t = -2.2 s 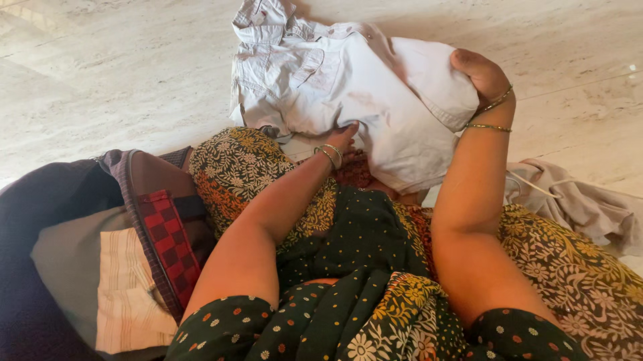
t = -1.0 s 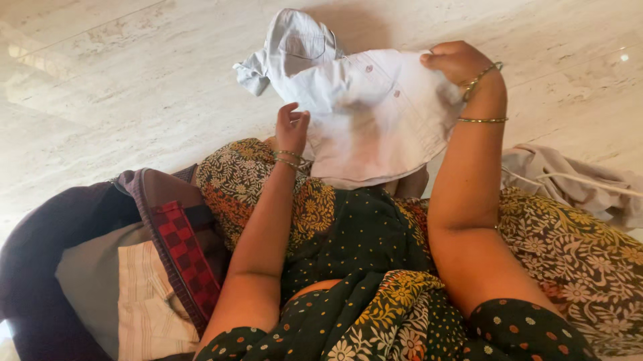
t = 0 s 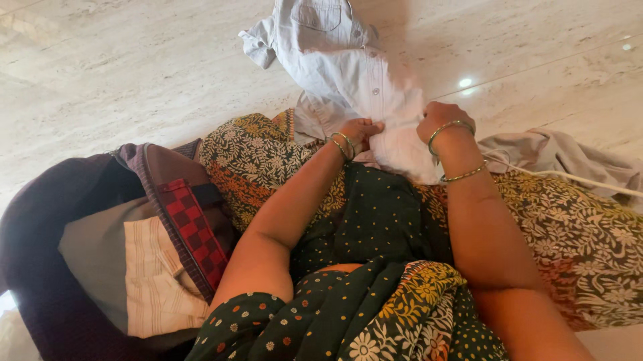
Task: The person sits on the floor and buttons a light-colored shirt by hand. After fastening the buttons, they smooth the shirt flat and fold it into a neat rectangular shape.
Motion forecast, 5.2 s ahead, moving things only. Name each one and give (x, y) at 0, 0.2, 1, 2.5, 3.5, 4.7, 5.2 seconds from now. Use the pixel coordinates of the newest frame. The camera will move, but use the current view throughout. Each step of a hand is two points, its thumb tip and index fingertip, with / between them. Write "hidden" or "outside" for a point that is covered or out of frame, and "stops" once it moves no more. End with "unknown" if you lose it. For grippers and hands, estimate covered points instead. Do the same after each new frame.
light gray button-up shirt: (357, 85) (348, 81) (346, 77) (314, 97) (330, 65) (348, 97) (360, 104)
left hand: (382, 121)/(374, 122) (377, 119)/(371, 119) (377, 125)/(375, 119) (345, 75)/(340, 69) (341, 12)/(336, 5) (373, 87)/(370, 78) (369, 133)/(367, 127)
right hand: (422, 118)/(430, 115) (402, 104)/(404, 103) (382, 123)/(390, 118) (450, 120)/(468, 104) (513, 170)/(525, 168) (528, 213)/(536, 204) (515, 267)/(521, 270)

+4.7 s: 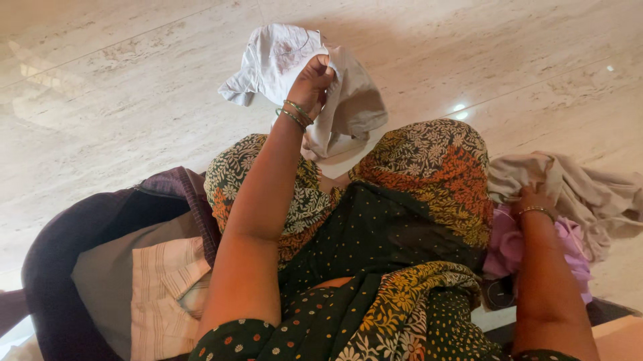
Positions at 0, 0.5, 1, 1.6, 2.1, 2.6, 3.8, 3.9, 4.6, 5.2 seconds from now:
light gray button-up shirt: (311, 85) (328, 93) (331, 94) (326, 94) (321, 95) (316, 94) (318, 95) (319, 94) stops
left hand: (334, 74)/(329, 66) (340, 121)/(337, 115) (340, 124)/(337, 117) (341, 132)/(337, 122) (354, 149)/(354, 142) (355, 140)/(355, 137) (350, 126)/(342, 123) (351, 127)/(340, 121) (353, 133)/(351, 133) (360, 132)/(354, 134)
right hand: (502, 189)/(510, 180) (495, 243)/(502, 246) (489, 258)/(498, 260) (490, 238)/(499, 234) (355, 123)/(367, 114) (352, 128)/(360, 120) (355, 126)/(359, 128) (355, 128)/(359, 129) (356, 131)/(359, 126) (362, 128)/(365, 125)

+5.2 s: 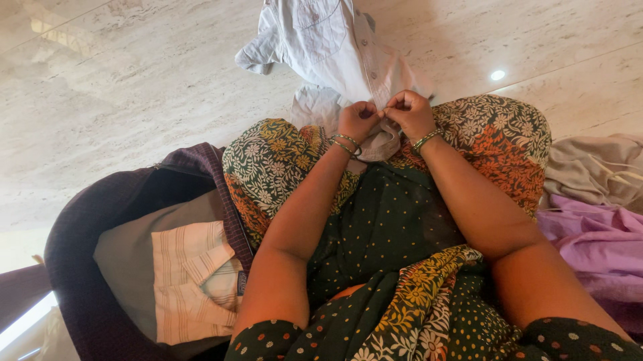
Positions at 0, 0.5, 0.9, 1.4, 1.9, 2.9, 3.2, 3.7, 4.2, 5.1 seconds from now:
light gray button-up shirt: (342, 68) (338, 63) (318, 56) (312, 41) (315, 38) (312, 45) stops
left hand: (382, 114)/(375, 115) (378, 109)/(373, 110) (364, 90)/(360, 92) (364, 83)/(364, 80) (345, 58)/(350, 59) (353, 81)/(349, 76) (353, 81)/(349, 75) (352, 80)/(349, 76) (353, 82)/(349, 77) (359, 85)/(356, 79)
right hand: (386, 110)/(390, 107) (381, 105)/(387, 102) (368, 85)/(370, 79) (368, 69)/(364, 67) (369, 75)/(371, 70) (355, 80)/(362, 74) (353, 77)/(358, 72) (355, 80)/(360, 71) (352, 79)/(360, 71) (362, 67)/(364, 66)

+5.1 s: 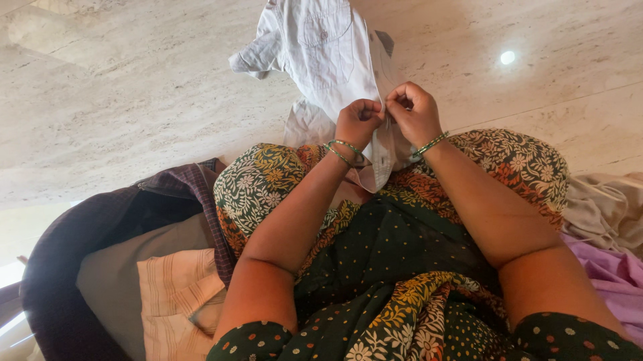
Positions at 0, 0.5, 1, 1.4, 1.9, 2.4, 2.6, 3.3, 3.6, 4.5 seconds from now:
light gray button-up shirt: (340, 80) (342, 87) (340, 85) (339, 87) (340, 87) (341, 88) (340, 88) (335, 98) (332, 93) (336, 96)
left hand: (383, 117)/(380, 110) (391, 138)/(393, 130) (375, 99)/(371, 107) (374, 106)/(372, 108) (377, 109)/(373, 111) (378, 108)/(374, 111) (380, 110)/(376, 112) (383, 123)/(381, 122) (367, 100)/(361, 105) (374, 114)/(368, 110)
right hand: (388, 102)/(390, 101) (381, 107)/(387, 103) (379, 120)/(379, 114) (382, 105)/(383, 102) (381, 107)/(387, 102) (378, 105)/(386, 105) (382, 109)/(382, 107) (382, 110)/(382, 105) (378, 127)/(371, 119) (382, 108)/(387, 103)

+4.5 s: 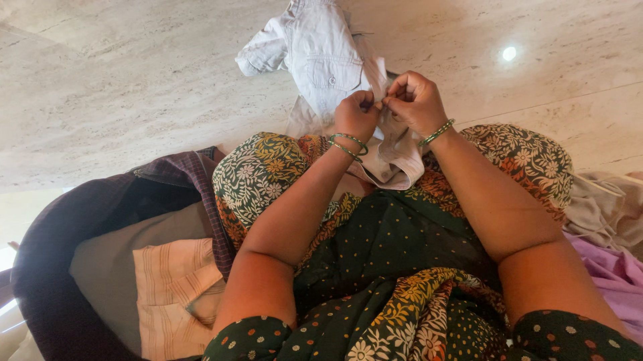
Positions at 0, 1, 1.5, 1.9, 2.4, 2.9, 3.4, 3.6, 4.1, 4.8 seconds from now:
left hand: (378, 105)/(372, 101) (383, 108)/(378, 105) (392, 110)/(387, 108) (376, 98)/(367, 89) (373, 94)/(366, 99) (383, 103)/(381, 104) stops
right hand: (387, 99)/(392, 93) (394, 87)/(396, 87) (388, 98)/(395, 86) (385, 105)/(391, 103) (386, 108)/(391, 106) (388, 100)/(388, 96) (389, 103)/(392, 97) (390, 103)/(395, 96) (389, 100)/(397, 98) (386, 102)/(391, 91)

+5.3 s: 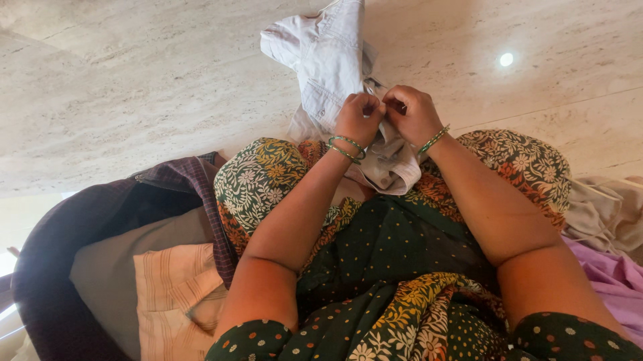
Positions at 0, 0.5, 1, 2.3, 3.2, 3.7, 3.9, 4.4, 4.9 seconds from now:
light gray button-up shirt: (342, 87) (349, 98) (346, 104) (351, 98) (367, 105) stops
left hand: (382, 108)/(377, 107) (353, 77)/(325, 54) (359, 97)/(329, 67) (343, 89)/(356, 73) (373, 100)/(375, 90) (372, 96)/(370, 96) (371, 100)/(368, 95) (375, 105)/(371, 92) (378, 106)/(374, 95)
right hand: (385, 107)/(386, 102) (383, 137)/(372, 132) (383, 103)/(389, 99) (380, 110)/(379, 80) (395, 96)/(403, 94) (395, 93)/(402, 90) (383, 102)/(387, 97) (382, 103)/(390, 93) (389, 99)/(400, 94)

